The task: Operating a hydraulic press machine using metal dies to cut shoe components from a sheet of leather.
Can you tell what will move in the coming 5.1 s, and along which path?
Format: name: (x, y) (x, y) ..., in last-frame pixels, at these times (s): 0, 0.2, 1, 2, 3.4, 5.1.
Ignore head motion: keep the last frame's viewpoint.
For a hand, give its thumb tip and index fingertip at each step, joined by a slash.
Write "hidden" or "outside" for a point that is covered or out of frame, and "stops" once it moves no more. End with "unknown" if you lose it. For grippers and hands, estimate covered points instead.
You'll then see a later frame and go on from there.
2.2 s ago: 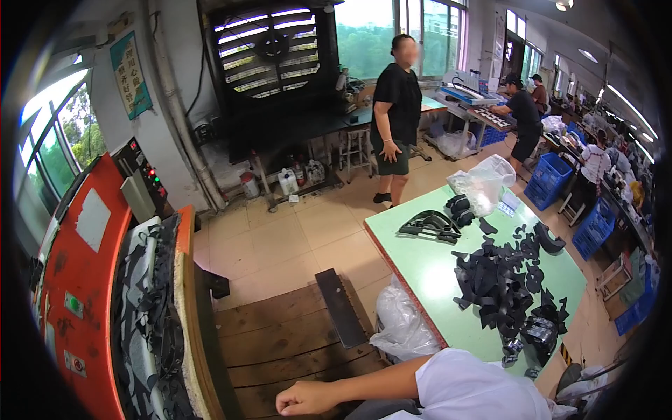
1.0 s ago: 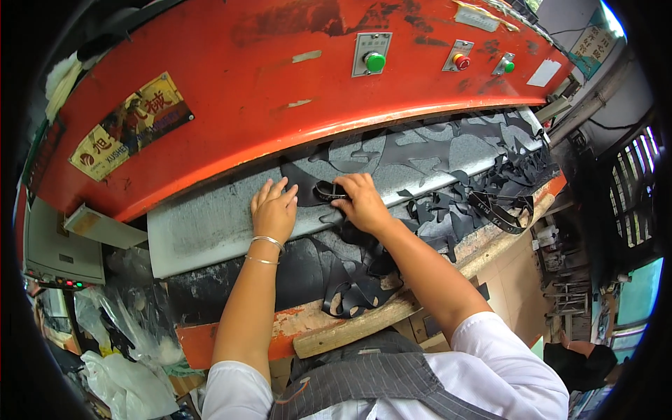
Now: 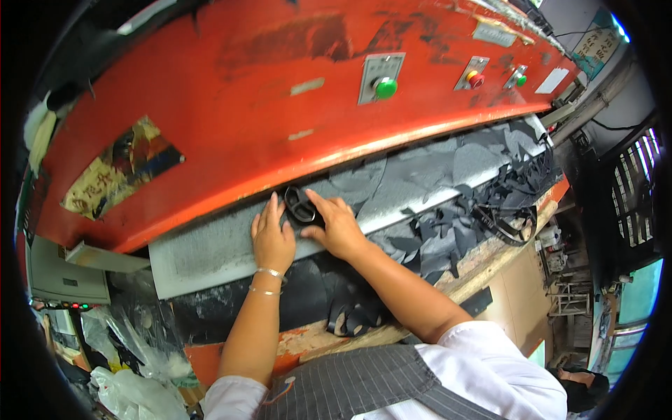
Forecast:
small curved metal cutting die: (300, 206) (303, 223) hidden (291, 186) (448, 163) hidden
left hand: (284, 224)/(270, 195) (291, 233)/(286, 217) (368, 360)/(364, 357) (322, 252)/(312, 227) (423, 149)/(415, 137) (382, 183)/(372, 169)
right hand: (307, 230)/(311, 192) (407, 183)/(432, 151) (515, 148)/(503, 140) (276, 200)/(296, 187) (529, 93)/(535, 90) (359, 165)/(358, 163)

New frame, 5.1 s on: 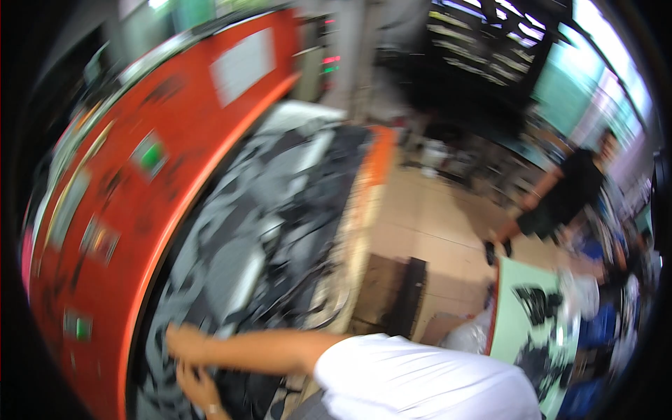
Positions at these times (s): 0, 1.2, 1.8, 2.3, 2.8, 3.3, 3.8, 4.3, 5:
small curved metal cutting die: hidden (222, 324) (216, 333) (216, 333) (216, 333) (213, 331) (241, 239) (240, 240) hidden
left hand: (200, 365)/(187, 359) (230, 337)/(218, 331) (150, 391)/(152, 392) outside (340, 414)/(330, 411) (220, 354)/(193, 336) (247, 274)/(220, 254) (239, 280)/(209, 265) (278, 383)/(278, 391)
right hand: (180, 358)/(181, 352) (241, 322)/(220, 309) (231, 147)/(262, 112) (361, 408)/(330, 392) (361, 393)/(350, 388) (225, 331)/(209, 318) (254, 249)/(237, 228) (256, 250)/(236, 218) (344, 364)/(326, 354)

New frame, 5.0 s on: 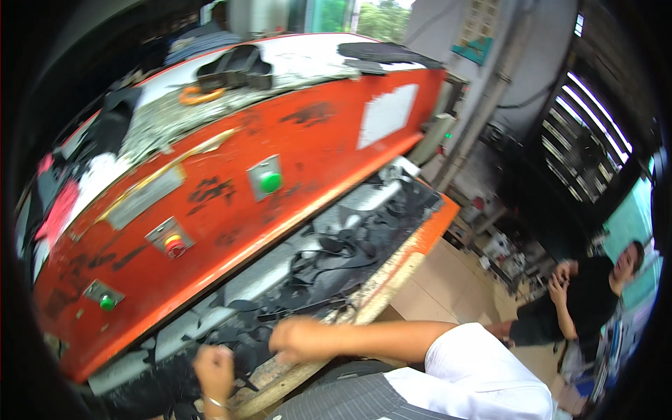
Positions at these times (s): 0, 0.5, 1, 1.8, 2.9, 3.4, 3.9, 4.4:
small curved metal cutting die: hidden hidden (258, 235) (290, 223) (282, 217) (278, 216) stops
left hand: (226, 350)/(222, 356) (287, 372)/(280, 369) (266, 265)/(253, 249) (286, 248)/(278, 238) (112, 288)/(118, 286) (240, 348)/(241, 361) (297, 357)/(292, 366) (262, 233)/(253, 208)
right hand: (283, 364)/(275, 349) (300, 373)/(297, 367) (265, 241)/(266, 223) (300, 231)/(294, 213) (279, 186)/(288, 168) (347, 250)/(354, 246) (372, 288)/(378, 286) (280, 220)/(285, 201)

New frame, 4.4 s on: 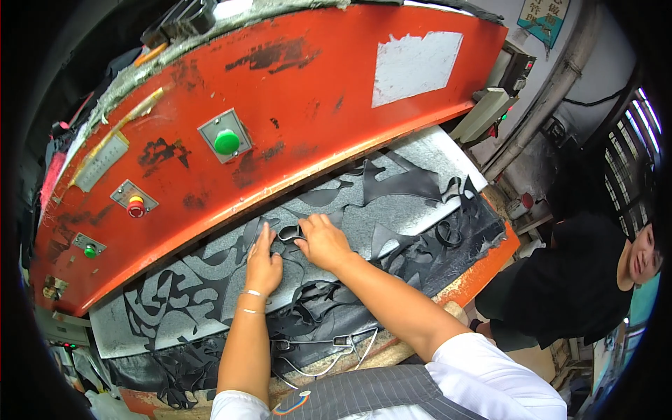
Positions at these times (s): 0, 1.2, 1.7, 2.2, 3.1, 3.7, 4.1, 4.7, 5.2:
small curved metal cutting die: (290, 233) (328, 224) (334, 232) (334, 232) (334, 232) (386, 186) (397, 183) (383, 186) (379, 183)
left hand: (274, 253)/(265, 222) (310, 242)/(307, 229) (193, 284)/(193, 276) (185, 331)/(189, 338) (305, 295)/(303, 285) (369, 216)/(360, 201) (376, 221)/(370, 208) (367, 204)/(360, 180) (364, 206)/(353, 177)
right hand: (296, 243)/(306, 218) (338, 243)/(341, 219) (326, 248)/(338, 212) (346, 301)/(363, 291) (347, 272)/(357, 255) (385, 198)/(383, 178) (391, 200)/(400, 179) (381, 181)/(364, 178) (377, 207)/(379, 180)

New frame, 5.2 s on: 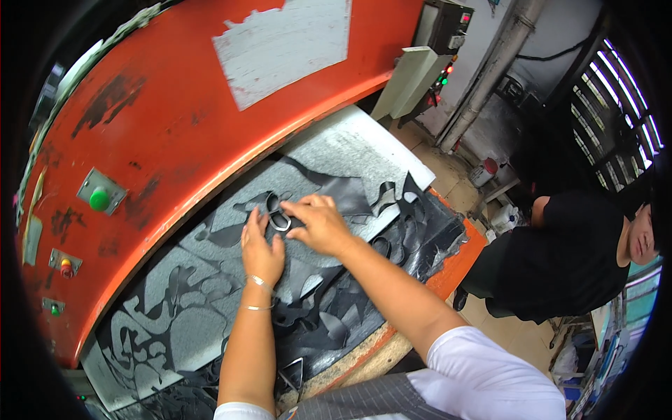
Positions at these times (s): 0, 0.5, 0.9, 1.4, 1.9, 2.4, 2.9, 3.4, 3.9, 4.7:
small curved metal cutting die: (277, 213) (276, 203) (278, 211) (282, 207) (279, 203) (277, 209) (283, 209) (261, 265) hidden hidden
left hand: (276, 237)/(255, 207) (266, 237)/(247, 210) (262, 213)/(258, 194) (251, 211)/(241, 188) (259, 230)/(243, 202) (266, 233)/(257, 206) (208, 301)/(194, 275) unknown
right hand: (291, 235)/(285, 203) (284, 230)/(280, 198) (297, 233)/(289, 220) (300, 228)/(295, 218) (286, 230)/(282, 204) (291, 232)/(287, 208) (302, 230)/(298, 203) (132, 304)/(135, 272) (306, 346)/(317, 334) (341, 371)/(339, 359)

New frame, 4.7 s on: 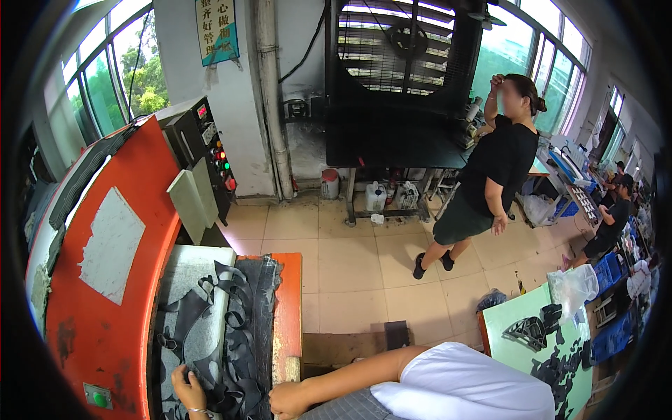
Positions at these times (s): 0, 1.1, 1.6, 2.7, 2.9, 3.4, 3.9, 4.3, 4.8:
small curved metal cutting die: hidden hidden (185, 340) (152, 362) (157, 358) (168, 350) (176, 343) (201, 333) (210, 371)
left hand: (190, 376)/(184, 369) (196, 365)/(187, 356) (204, 371)/(191, 362) unknown
right hand: (286, 419)/(282, 412) (169, 336)/(172, 328) (201, 346)/(185, 335) outside/(124, 414) outside/(152, 418) (286, 415)/(273, 413) (187, 362)/(180, 344) (197, 342)/(187, 336) (228, 384)/(215, 370)

